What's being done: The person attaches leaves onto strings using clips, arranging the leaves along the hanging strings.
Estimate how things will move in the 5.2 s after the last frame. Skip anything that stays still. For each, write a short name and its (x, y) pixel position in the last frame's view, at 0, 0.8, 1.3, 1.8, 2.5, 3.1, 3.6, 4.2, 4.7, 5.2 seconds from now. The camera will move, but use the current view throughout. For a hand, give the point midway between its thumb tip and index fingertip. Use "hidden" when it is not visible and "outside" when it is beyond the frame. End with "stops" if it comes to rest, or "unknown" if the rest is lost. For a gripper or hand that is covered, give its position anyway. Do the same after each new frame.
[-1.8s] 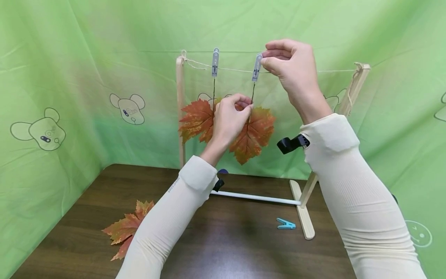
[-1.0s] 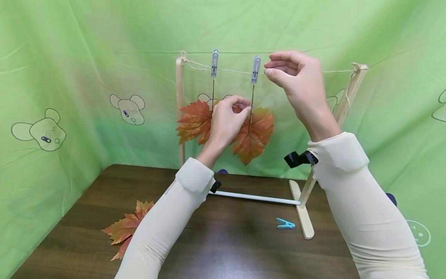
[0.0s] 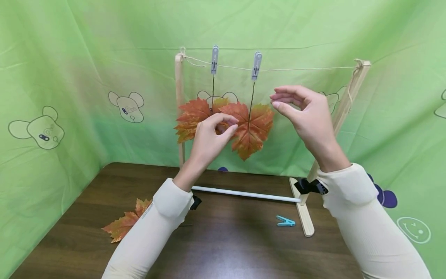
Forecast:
left hand: (249, 124) (220, 148) (207, 163) (201, 176) (192, 191) (188, 204) (186, 214) (187, 221) stops
right hand: (284, 97) (288, 133) (290, 154) (288, 165) (289, 180) (292, 192) (292, 199) (288, 207) (288, 213) (287, 216)

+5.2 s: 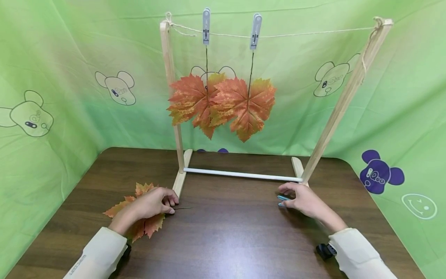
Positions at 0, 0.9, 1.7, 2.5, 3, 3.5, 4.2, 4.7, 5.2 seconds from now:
turquoise clothespin: (284, 201) (286, 200) (286, 200) (281, 196) (280, 194) (280, 193) (283, 188) (286, 181) (289, 171)
orange maple leaf: (142, 216) (144, 216) (144, 215) (144, 217) (146, 218) (149, 218) (158, 218) (167, 210) (180, 205)
left hand: (189, 209) (185, 210) (186, 210) (187, 209) (188, 206) (190, 205) (199, 201) (209, 193) (224, 186)
right hand: (290, 199) (291, 201) (293, 202) (292, 198) (291, 197) (291, 194) (294, 186) (296, 179) (298, 169)

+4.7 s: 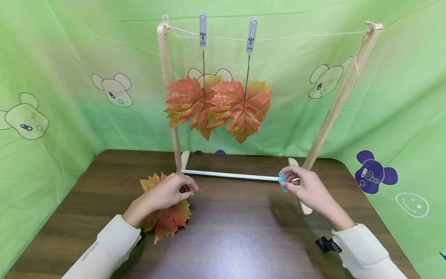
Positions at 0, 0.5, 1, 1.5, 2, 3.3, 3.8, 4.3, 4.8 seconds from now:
turquoise clothespin: (283, 181) (285, 171) (291, 162) (291, 154) (295, 145) (301, 120) (300, 108) (303, 95) (314, 77)
orange maple leaf: (165, 211) (179, 205) (192, 198) (206, 193) (219, 184) (247, 167) (258, 160) (265, 152) (273, 147)
left hand: (207, 194) (221, 187) (235, 178) (250, 169) (257, 157) (280, 132) (288, 122) (292, 111) (299, 105)
right hand: (293, 179) (295, 169) (302, 158) (302, 151) (306, 141) (312, 116) (311, 102) (314, 91) (328, 70)

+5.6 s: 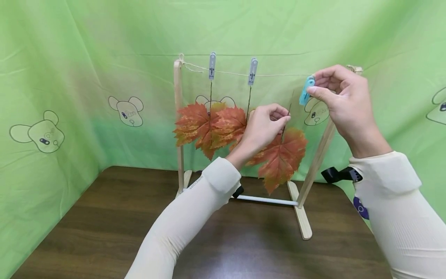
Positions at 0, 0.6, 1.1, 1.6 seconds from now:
turquoise clothespin: (307, 91) (309, 82) (311, 72) (310, 64)
orange maple leaf: (280, 156) (285, 150) (286, 148) (289, 147)
left hand: (301, 117) (305, 112) (306, 111) (308, 109)
right hand: (319, 84) (323, 76) (325, 66) (324, 57)

